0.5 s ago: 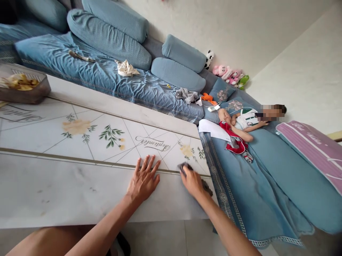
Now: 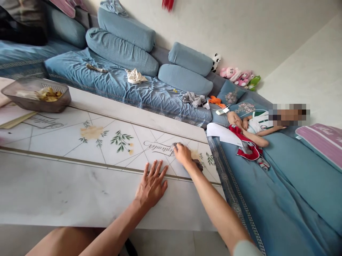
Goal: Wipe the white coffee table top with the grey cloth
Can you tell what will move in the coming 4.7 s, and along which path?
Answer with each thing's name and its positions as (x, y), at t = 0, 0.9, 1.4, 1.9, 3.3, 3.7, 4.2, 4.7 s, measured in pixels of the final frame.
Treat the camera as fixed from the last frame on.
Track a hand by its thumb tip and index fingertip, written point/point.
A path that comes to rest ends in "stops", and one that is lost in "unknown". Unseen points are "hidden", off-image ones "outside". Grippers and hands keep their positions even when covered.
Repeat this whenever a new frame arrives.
grey cloth: (191, 159) (188, 156) hidden hidden (153, 200) (135, 195) (131, 205) (149, 206)
left hand: (166, 180)/(169, 166) (166, 181)/(168, 165) (167, 182)/(169, 165) (168, 181)/(169, 164) (137, 233)/(138, 211) (134, 233)/(137, 211) (29, 217)/(51, 197) (47, 197)/(65, 188)
right hand: (176, 150)/(178, 150) (176, 142)/(177, 142) unknown

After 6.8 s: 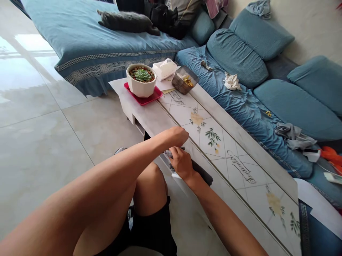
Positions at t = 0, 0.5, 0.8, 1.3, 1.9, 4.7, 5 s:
grey cloth: (194, 167) (201, 169) (208, 187) (205, 175) (195, 154) (228, 219) (222, 211)
left hand: (175, 142)/(178, 143) (174, 142)/(178, 143) (172, 139)/(174, 142) (172, 138)/(173, 142) (172, 140)/(175, 144) (222, 214)/(227, 203) (217, 221)/(228, 214)
right hand: (169, 155)/(169, 152) (179, 158)/(177, 155) (195, 180)/(188, 174) (200, 174)/(187, 162) (194, 154)/(187, 146) (222, 222)/(227, 207) outside

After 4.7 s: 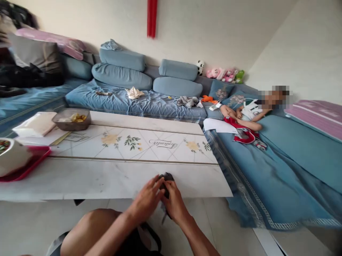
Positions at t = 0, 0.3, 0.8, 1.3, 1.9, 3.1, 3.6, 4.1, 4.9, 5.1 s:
grey cloth: (166, 188) (166, 186) (181, 191) (180, 176) (179, 162) (175, 159) (188, 160) (192, 159) stops
left hand: (159, 190)/(161, 178) (167, 196)/(171, 183) (187, 185)/(191, 186) unknown
right hand: (164, 194)/(161, 181) (217, 176)/(218, 168) (217, 176)/(219, 167) stops

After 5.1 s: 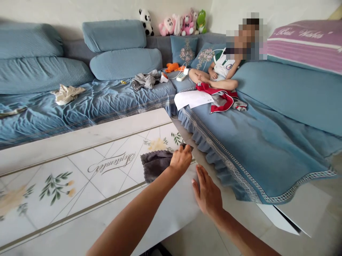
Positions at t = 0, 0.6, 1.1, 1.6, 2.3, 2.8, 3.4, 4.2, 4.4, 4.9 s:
grey cloth: (160, 164) (157, 168) (158, 171) (154, 159) (152, 149) (101, 205) (113, 161) (113, 172) (112, 170) (109, 176)
left hand: (186, 157)/(187, 157) (184, 161)/(186, 160) (182, 171)/(186, 169) (177, 149)/(180, 147) (173, 138)/(175, 137) (122, 210)/(136, 194) (135, 147)/(141, 143) (137, 157)/(143, 154) (137, 156)/(142, 154) (135, 162)/(141, 158)
right hand: (193, 180)/(197, 165) (193, 180)/(196, 165) (193, 180)/(196, 165) (193, 180)/(197, 165) (193, 180)/(196, 165) (174, 155)/(176, 153) (147, 152)/(150, 159) (147, 158)/(151, 164) stops

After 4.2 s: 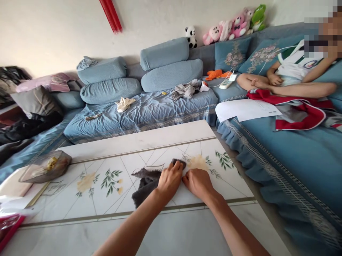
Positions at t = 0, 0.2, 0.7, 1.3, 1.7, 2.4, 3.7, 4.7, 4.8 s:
grey cloth: (153, 182) (152, 180) (150, 185) (150, 182) (152, 185) (158, 179) (151, 179) (138, 182) (138, 173)
left hand: (176, 172)/(181, 170) (176, 171)/(181, 170) (173, 177)/(179, 174) (174, 172)/(178, 171) (179, 176)/(184, 172) (181, 170)/(185, 168) (171, 171)/(176, 169) (154, 174)/(159, 168) (154, 168)/(159, 166)
right hand: (186, 175)/(190, 183) (186, 176)/(190, 184) (186, 176)/(190, 185) (186, 175)/(189, 184) (189, 181)/(196, 187) (199, 157)/(203, 169) (191, 160)/(193, 172) stops

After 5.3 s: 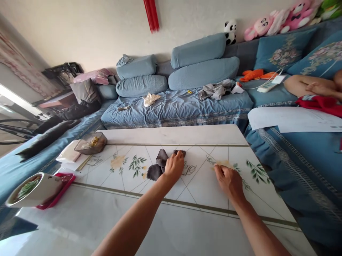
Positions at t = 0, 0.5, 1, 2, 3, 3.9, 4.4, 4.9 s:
grey cloth: (161, 164) (160, 169) (157, 167) (167, 152) (162, 227) (206, 198) (189, 142) (191, 156)
left hand: (177, 163)/(181, 163) (175, 168)/(181, 165) (172, 162)/(177, 159) (188, 144)/(190, 144) (144, 229)/(147, 211) (165, 183)/(164, 170) (166, 185)/(163, 170) (165, 186)/(161, 171)
right hand: (215, 165)/(219, 179) (215, 165)/(219, 179) (215, 165)/(218, 178) (214, 166)/(217, 179) (185, 203)/(192, 197) (220, 203)/(212, 187) (189, 141)/(187, 139) (192, 151)/(188, 150)

